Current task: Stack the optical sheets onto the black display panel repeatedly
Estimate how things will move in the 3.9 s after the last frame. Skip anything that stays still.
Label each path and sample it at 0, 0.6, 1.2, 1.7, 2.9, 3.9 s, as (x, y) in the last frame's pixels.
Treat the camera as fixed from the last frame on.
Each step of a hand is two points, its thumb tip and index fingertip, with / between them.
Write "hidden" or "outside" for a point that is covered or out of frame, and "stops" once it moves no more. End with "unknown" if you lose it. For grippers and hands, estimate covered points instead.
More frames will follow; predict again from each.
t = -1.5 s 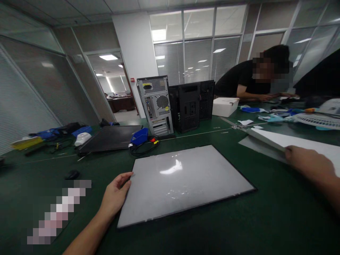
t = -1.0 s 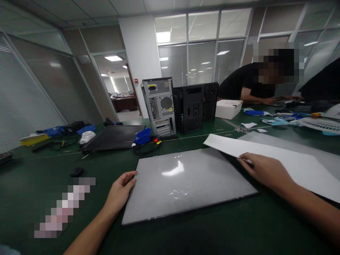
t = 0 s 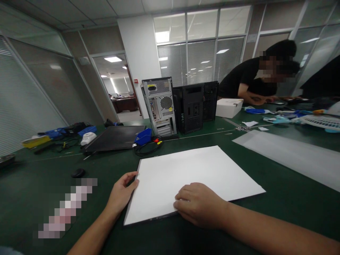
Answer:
frosted translucent sheet: (292, 154) (292, 154) (298, 155) (282, 153) (207, 172) (189, 181)
right hand: (182, 212)/(181, 208) (185, 220)/(178, 205) (267, 155)/(274, 151) (252, 154)/(251, 149) (236, 161)/(242, 156) (217, 173)/(217, 161)

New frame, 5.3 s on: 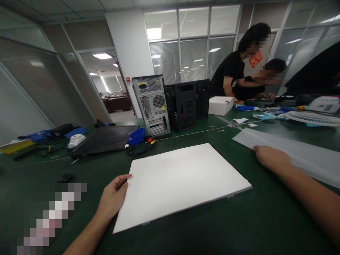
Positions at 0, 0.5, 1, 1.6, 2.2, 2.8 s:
frosted translucent sheet: (290, 152) (249, 169) (217, 168) (193, 179) (176, 185) (176, 185)
right hand: (255, 149)/(256, 151) (209, 173)/(211, 173) (219, 159)/(220, 151) (219, 163)/(223, 157) (217, 188)/(205, 168) (212, 211)/(193, 180)

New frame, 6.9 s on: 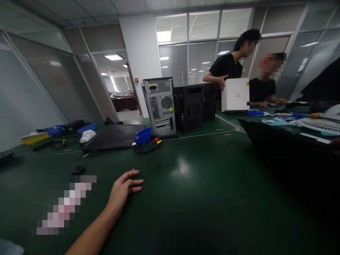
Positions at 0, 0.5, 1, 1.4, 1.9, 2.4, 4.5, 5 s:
black display panel: hidden hidden (196, 195) (188, 191) stops
glossy translucent sheet: hidden (265, 153) (265, 153) (277, 170) (278, 169) (203, 168) (188, 187) (188, 187)
frosted translucent sheet: hidden (310, 147) (310, 147) (310, 147) (310, 147) (310, 147) (310, 147) (263, 147)

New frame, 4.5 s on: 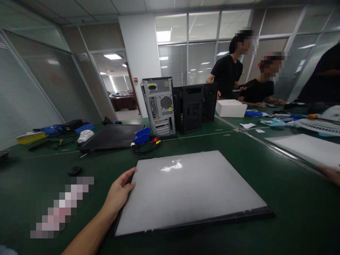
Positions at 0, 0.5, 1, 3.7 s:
frosted translucent sheet: (309, 150) (261, 149) (235, 148) (179, 177)

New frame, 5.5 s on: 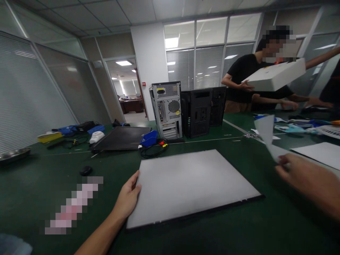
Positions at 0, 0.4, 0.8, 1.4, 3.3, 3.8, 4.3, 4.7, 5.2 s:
opaque white sheet: (321, 154) (321, 154) (321, 154) (321, 154) (288, 154) (213, 183) (209, 185) (190, 184) (188, 185)
frosted translucent sheet: (276, 145) (197, 187) (190, 186) (189, 185) (144, 194) (144, 194) (144, 194) hidden hidden
left hand: (141, 183)/(140, 170) (136, 175)/(141, 170) (146, 183)/(142, 169) (142, 182)/(143, 170) (144, 181)/(146, 172) (144, 181)/(147, 172) (146, 182)/(147, 172) (146, 179)/(147, 172) (142, 176)/(144, 172)
right hand: (277, 169)/(283, 167) (217, 209)/(206, 198) (215, 222)/(199, 204) (236, 173)/(233, 162) (262, 162)/(263, 158) (219, 214)/(205, 198) (252, 182)/(242, 174) (241, 198)/(229, 180) (238, 200)/(226, 183)

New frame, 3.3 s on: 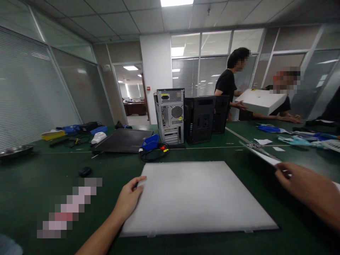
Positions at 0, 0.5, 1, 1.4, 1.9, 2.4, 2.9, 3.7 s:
opaque white sheet: (295, 169) (216, 195) (210, 196) (190, 193) (189, 195) (187, 195) (191, 194) (192, 191)
right hand: (267, 175)/(268, 171) (221, 229)/(207, 210) (256, 196)/(245, 186) (244, 213)/(232, 192) (241, 214)/(228, 195) (240, 222)/(226, 196) (241, 233)/(224, 204) (232, 228)/(216, 209)

